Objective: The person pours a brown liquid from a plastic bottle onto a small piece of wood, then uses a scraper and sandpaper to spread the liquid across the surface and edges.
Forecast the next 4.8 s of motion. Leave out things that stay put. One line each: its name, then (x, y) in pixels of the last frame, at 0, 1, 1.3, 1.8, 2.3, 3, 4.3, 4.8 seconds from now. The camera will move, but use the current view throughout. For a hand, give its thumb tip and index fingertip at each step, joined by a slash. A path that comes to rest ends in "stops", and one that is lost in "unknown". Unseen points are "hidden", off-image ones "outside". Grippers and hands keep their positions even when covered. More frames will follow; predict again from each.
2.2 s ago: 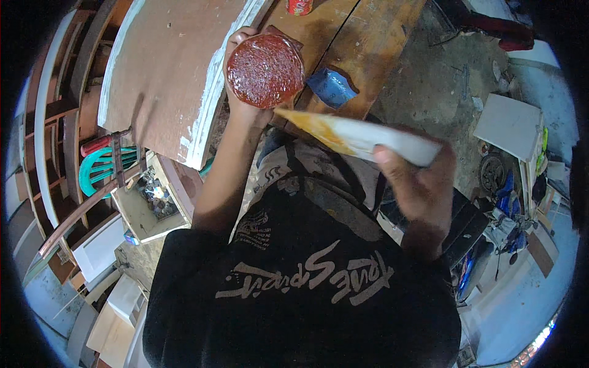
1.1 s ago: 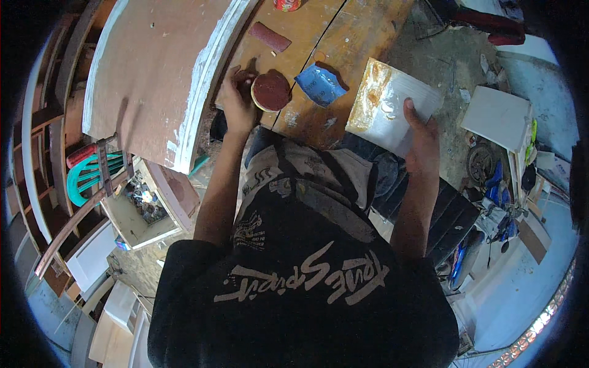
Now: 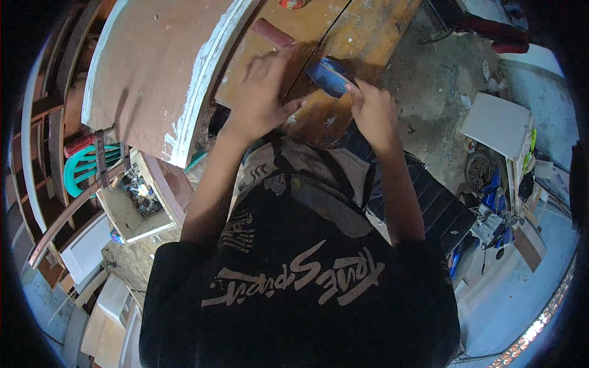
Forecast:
white plywood scraper with glue-coated edge: (342, 78) (371, 92) (382, 89) (392, 85) (445, 102) (374, 79) (386, 85) (410, 99)
blue-backed sandpaper piece: (327, 78) (346, 85) (350, 68) (375, 57) (351, 51) (369, 63) (376, 40) (365, 31)
left hand: (299, 94)/(289, 44) (336, 96)/(346, 66) (347, 81)/(351, 52) (334, 84)/(383, 22) (305, 76)/(335, 14) (297, 97)/(361, 41) (194, 64)/outside (223, 47)/outside
right hand: (350, 85)/(355, 79) (377, 98)/(377, 105) (388, 97)/(388, 93) (403, 118)/(407, 91) (456, 124)/(457, 104) (386, 105)/(388, 85) (395, 128)/(410, 80) (423, 140)/(428, 100)

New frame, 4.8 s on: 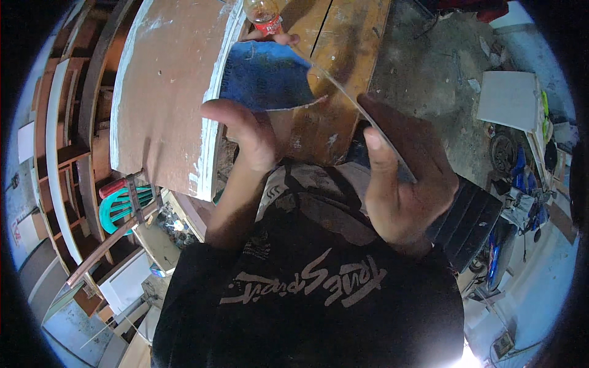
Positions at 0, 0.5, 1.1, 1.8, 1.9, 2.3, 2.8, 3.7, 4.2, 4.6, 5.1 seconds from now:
white plywood scraper with glue-coated edge: (354, 106) (318, 117) (361, 157) (327, 127) (337, 128) (370, 130) (412, 111) (389, 141) (406, 141) (415, 129) (414, 123)
blue-backed sandpaper piece: (267, 76) (266, 109) (251, 101) (273, 122) (267, 122) (275, 114) (271, 95) (303, 86) (318, 73) (313, 80) (313, 77)
left hand: (193, 115)/(260, 29) (191, 151)/(283, 52) (169, 141)/(262, 42) (204, 161)/(300, 65) (208, 164)/(301, 72) (209, 135)/(299, 72) (204, 93)/(290, 60) (259, 79)/(304, 61) (327, 73)/(296, 60) (309, 73)/(296, 64) (332, 80)/(301, 62)
right hand: (381, 140)/(371, 101) (352, 147)/(332, 114) (379, 168)/(373, 148) (350, 151)/(342, 125) (348, 146)/(347, 125) (401, 117)/(390, 99) (435, 117)/(439, 100) (400, 145)/(397, 138) (415, 138)/(419, 133) (423, 128)/(432, 118) (421, 123)/(426, 118)

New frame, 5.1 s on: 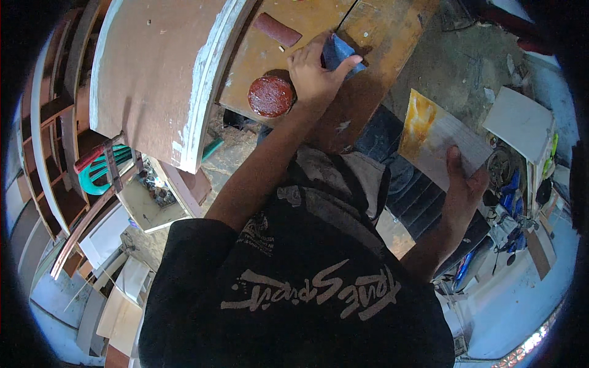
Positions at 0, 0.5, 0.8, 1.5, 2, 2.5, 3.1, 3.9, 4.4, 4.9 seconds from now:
round red-brown sanding disc: (271, 96) (271, 97) (271, 96) (253, 113) (248, 151) (263, 120) (301, 115) (278, 88) (289, 84) (274, 82)
white plywood scraper with glue-coated edge: (442, 140) (351, 112) (298, 98) (324, 141) (398, 180) (395, 164) (368, 146) (420, 130) (296, 179) (383, 156)
left hand: (360, 59)/(329, 30) (291, 117)/(256, 71) (294, 112)/(247, 69) (298, 134)/(185, 84) (267, 243)/(193, 64) (180, 123)/(245, 61) (250, 132)/(295, 43) (251, 69)/(295, 53) (240, 82)/(276, 66) (252, 64)/(268, 61)
right hand: (451, 145)/(455, 138) (372, 133)/(366, 101) (317, 112)/(314, 101) (360, 160)/(341, 125) (415, 227)/(422, 184) (397, 194)/(410, 142) (347, 164)/(359, 131) (425, 148)/(438, 122) (317, 197)/(299, 164) (404, 161)/(399, 138)

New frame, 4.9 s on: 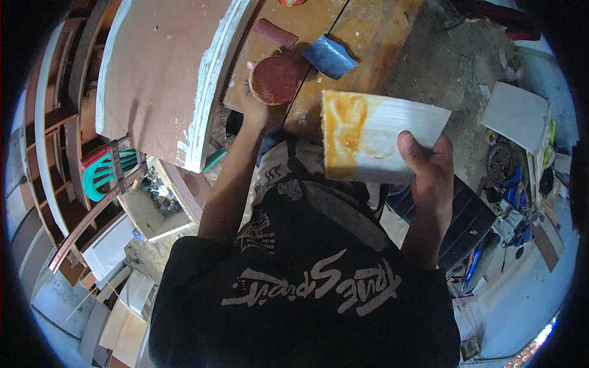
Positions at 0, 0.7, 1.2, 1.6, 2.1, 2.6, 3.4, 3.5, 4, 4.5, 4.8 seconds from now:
white plywood scraper with glue-coated edge: (380, 135) (401, 113) (417, 112) (414, 128) (413, 105) (395, 96) (388, 96) (387, 97) (385, 98) (383, 95) (381, 93)
plastic bottle with red label: (291, 2) (291, 2) (291, 2) outside (273, 36) (271, 45) (273, 37) (274, 36) (275, 38) (276, 41) (272, 43)
left hand: (254, 66)/(268, 63) (266, 83)/(255, 64) (279, 16)/outside outside (252, 57)/(272, 16) (265, 61)/(279, 25) (258, 52)/(281, 19) (259, 51)/(282, 20) (265, 53)/(283, 23) (270, 58)/(286, 25) (266, 60)/(281, 27)
right hand: (400, 135)/(393, 119) (425, 107)/(420, 98) (439, 107)/(436, 98) (436, 129)/(431, 124) (430, 100)/(424, 98) (408, 86)/(404, 82) (400, 82)/(396, 78) (399, 85)/(395, 79) (397, 85)/(394, 80) (396, 82)/(393, 78) (393, 79)/(390, 75)

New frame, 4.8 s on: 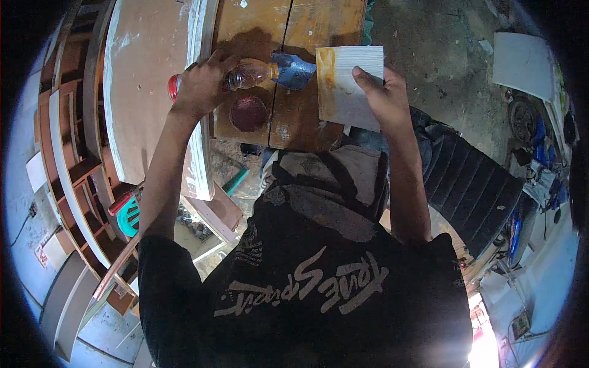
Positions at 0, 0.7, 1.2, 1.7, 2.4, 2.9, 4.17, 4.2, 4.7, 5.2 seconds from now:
white plywood scraper with glue-coated edge: (349, 86) (344, 81) (335, 74) (307, 71) (298, 68) (320, 68) (265, 60) (266, 60) (258, 68) (275, 60)
blue-backed sandpaper piece: (294, 71) (294, 71) (294, 71) (294, 71) (294, 71) (294, 71) (294, 71) (294, 71) (294, 71) (300, 83)
plastic bottle with red label: (225, 78) (226, 79) (221, 80) (230, 82) (235, 78) (211, 72) (245, 34) (243, 35) (242, 33) (240, 31)
left hand: (237, 89)/(238, 55) (236, 88)/(240, 54) (225, 91)/(232, 56) (232, 92)/(240, 56) (236, 93)/(243, 55) (222, 88)/(218, 49) (249, 13)/outside (248, 10)/outside (253, 19)/outside (226, 67)/(203, 53)
right hand: (355, 68)/(354, 64) (349, 62)/(349, 57) (342, 59)/(342, 54) (310, 58)/(318, 57) (299, 56)/(307, 57) (322, 51)/(328, 48) (272, 59)/(275, 50) (271, 58)/(274, 50) (261, 66)/(264, 59) (274, 60)/(277, 49)

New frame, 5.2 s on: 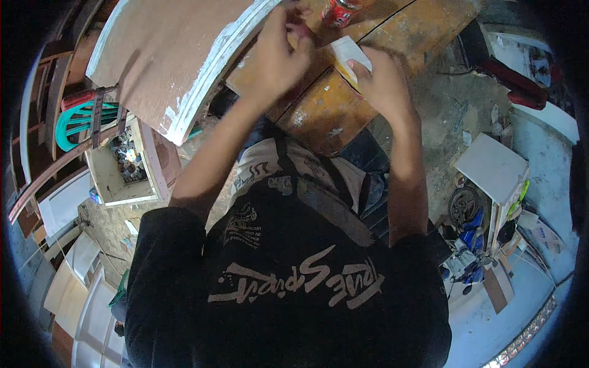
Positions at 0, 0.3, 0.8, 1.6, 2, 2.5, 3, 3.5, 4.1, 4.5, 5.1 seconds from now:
white plywood scraper with glue-coated edge: (350, 59) (362, 83) (381, 115) (462, 170) (383, 145) (388, 177) (411, 209) (456, 192) (410, 192) (386, 211) (386, 221)
blue-backed sandpaper piece: (336, 87) (340, 97) (346, 114) (353, 94) (361, 105) (366, 104) (365, 101) (353, 84) (366, 103) (348, 99) (329, 83)
left hand: (311, 31)/(303, 2) (355, 102)/(331, 80) (350, 123)/(357, 102) (338, 125)/(365, 56) (340, 150)/(392, 71) (258, 66)/(391, 63) (328, 41)/(384, 60) (322, 38)/(375, 34) (224, 112)/(379, 63) (299, 141)/(349, 49) (288, 91)/(317, 4)
right hand: (351, 59)/(356, 52) (370, 82)/(374, 80) (396, 110)/(395, 107) (472, 195)/(492, 180) (400, 164)/(402, 140) (397, 205)/(406, 173) (424, 246)/(424, 204) (472, 214)/(487, 193) (425, 219)/(427, 194) (388, 244)/(409, 214) (389, 260)/(411, 232)

